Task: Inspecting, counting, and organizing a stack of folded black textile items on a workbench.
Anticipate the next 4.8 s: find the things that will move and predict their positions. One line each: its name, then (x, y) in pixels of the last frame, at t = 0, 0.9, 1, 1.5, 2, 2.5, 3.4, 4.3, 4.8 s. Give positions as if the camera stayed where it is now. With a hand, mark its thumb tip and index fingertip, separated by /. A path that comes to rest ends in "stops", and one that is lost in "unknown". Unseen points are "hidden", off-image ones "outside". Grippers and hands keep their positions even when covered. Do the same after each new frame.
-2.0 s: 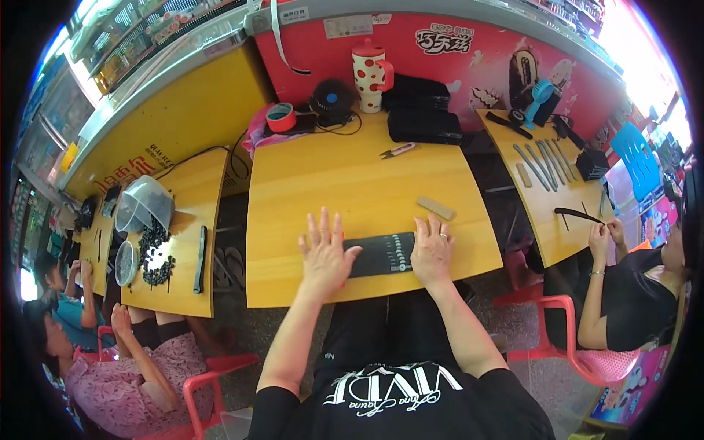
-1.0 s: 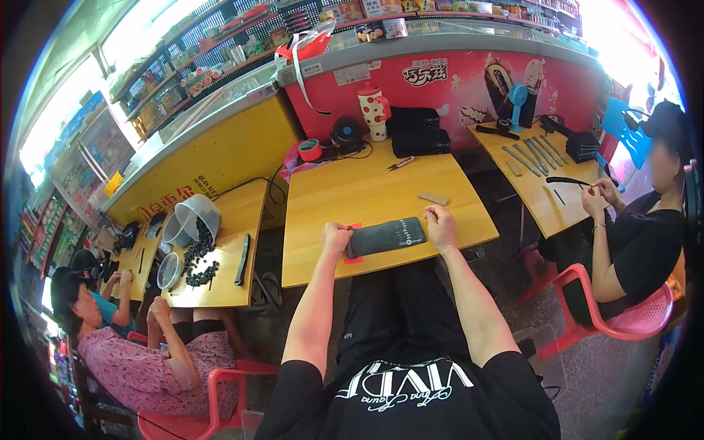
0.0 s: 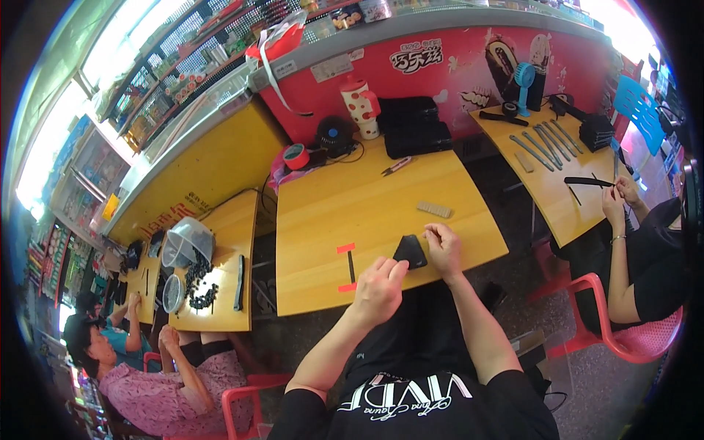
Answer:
gray fabric sleeve with white print: (408, 253) (353, 202) (358, 210) (366, 213) stops
stack of black fabric sleeves: (418, 139) (418, 139) (418, 139) (418, 139) (419, 148) (420, 146) (399, 332) (392, 356) (391, 350)
left hand: (397, 271)/(402, 263) (314, 202)/(315, 201) (326, 214)/(325, 213) (362, 171)/(354, 163) (397, 143)/(387, 154) (399, 147)/(394, 145) (367, 346)/(362, 321) (361, 361)/(361, 341) (361, 363)/(359, 340)
right hand: (428, 232)/(427, 228) (376, 196)/(375, 175) (379, 202)/(379, 183) (441, 133)/(448, 127) (440, 138)/(450, 137) (443, 144)/(448, 129) (435, 328)/(436, 307) (438, 341)/(430, 335) (438, 331)/(430, 328)

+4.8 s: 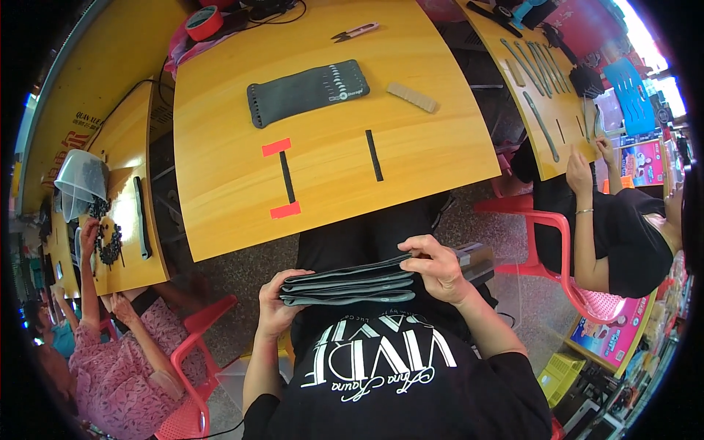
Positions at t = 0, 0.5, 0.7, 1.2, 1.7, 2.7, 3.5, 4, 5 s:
stack of black fabric sleeves: (349, 284) (346, 280) (346, 284) (347, 279) (346, 274) (311, 271) (197, 196) stops
left hand: (314, 303)/(307, 275) (311, 300)/(303, 272) (311, 298)/(304, 272) (310, 297)/(305, 270) (311, 296)/(302, 268) (265, 292)/(253, 262) (149, 228)/(153, 220) (187, 284)/(192, 280) (186, 303)/(191, 295)
right hand: (413, 264)/(406, 264) (413, 275)/(405, 268) (409, 280)/(403, 270) (409, 260)/(407, 262) (408, 280)/(400, 266) (371, 271)/(381, 216) (317, 60)/(335, 42) outside (512, 6)/outside

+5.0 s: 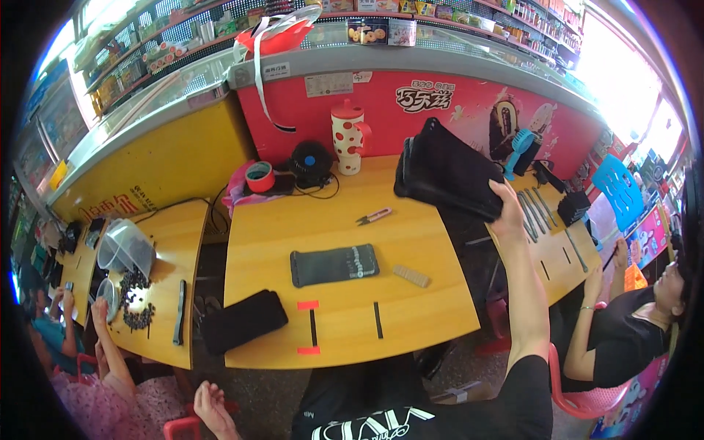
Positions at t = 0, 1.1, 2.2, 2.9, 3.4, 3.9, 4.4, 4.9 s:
thick stack of black fabric sleeves: (449, 173) (327, 421) (313, 426) (311, 421) (316, 416) (315, 416) (317, 416) (324, 413)
left hand: (204, 388)/(209, 384) (306, 431)/(291, 381) (308, 398)/(323, 399) (310, 399)/(319, 394) (312, 394)/(322, 387) (314, 402)/(324, 394) (318, 402)/(330, 391) (309, 402)/(329, 389)
right hand: (489, 184)/(482, 172) (364, 431)/(364, 409) outside/(320, 413) (345, 413)/(328, 410) (333, 426)/(326, 399) (341, 419)/(313, 415) (337, 417)/(323, 410) (329, 418)/(350, 409)

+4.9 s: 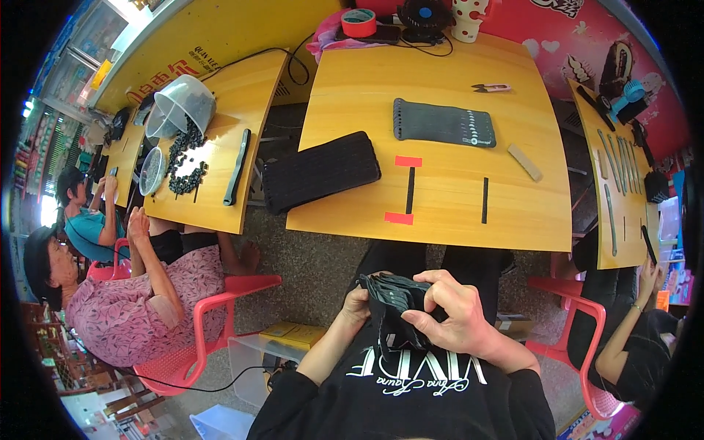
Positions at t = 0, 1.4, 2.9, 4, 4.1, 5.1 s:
thick stack of black fabric sleeves: (394, 308) (379, 320) (384, 316) (384, 311) (383, 310) (393, 303)
left hand: (370, 289)/(394, 277) (361, 302)/(387, 287) (362, 307)/(390, 288) (362, 300)/(391, 283) (362, 300)/(391, 282) (358, 306)/(367, 267)
right hand: (405, 317)/(434, 310) (388, 351)/(414, 346) (404, 350)/(391, 354) (401, 346)/(372, 344) (400, 346)/(373, 342) (442, 323)/(429, 318)

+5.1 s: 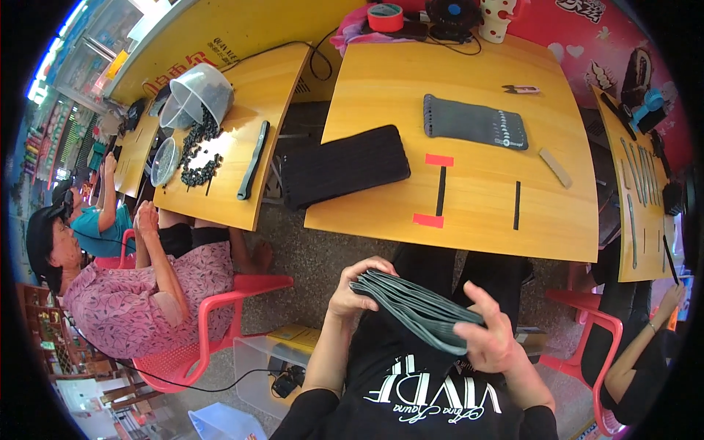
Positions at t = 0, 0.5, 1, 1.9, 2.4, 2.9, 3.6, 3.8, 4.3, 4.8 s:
left hand: (377, 313)/(389, 271) (389, 335)/(386, 297) (383, 336)/(383, 295) (390, 321)/(362, 300) (392, 320)/(367, 312) (380, 322)/(359, 318) (373, 329)/(357, 328) (372, 331)/(357, 329) (380, 326)/(362, 320) (380, 325)/(363, 315)
right hand: (466, 334)/(454, 329) (471, 333)/(472, 311) (467, 344)/(469, 340) (472, 331)/(471, 328) (475, 331)/(474, 328) (471, 336)/(462, 330) (472, 331)/(458, 325) stops

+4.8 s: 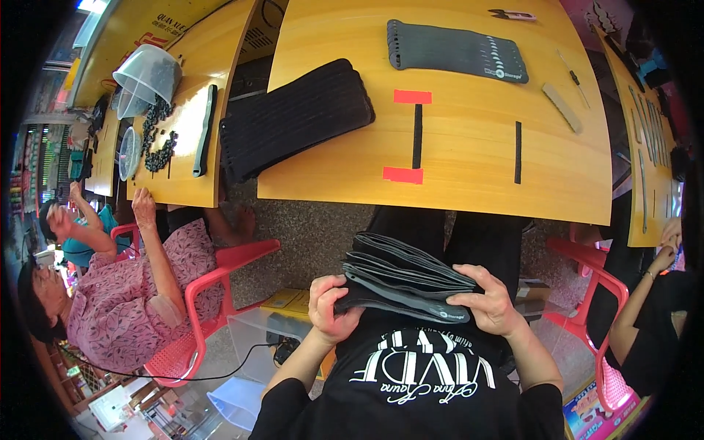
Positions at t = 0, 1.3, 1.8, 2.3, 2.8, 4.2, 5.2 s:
thick stack of black fabric sleeves: (405, 280) (400, 279) (403, 295) (401, 301) (403, 304) (404, 304) (403, 295)
left hand: (367, 296)/(345, 291) (373, 308)/(345, 221) (368, 310)/(363, 260) (366, 315)/(367, 289) (354, 319)/(359, 302) (346, 320)/(356, 306) (343, 309)/(368, 297)
right hand: (466, 303)/(452, 298) (466, 305)/(450, 301) (462, 312)/(458, 291) (467, 301)/(457, 286) (457, 307)/(457, 284) (473, 278)/(469, 280) (464, 308)/(457, 296)

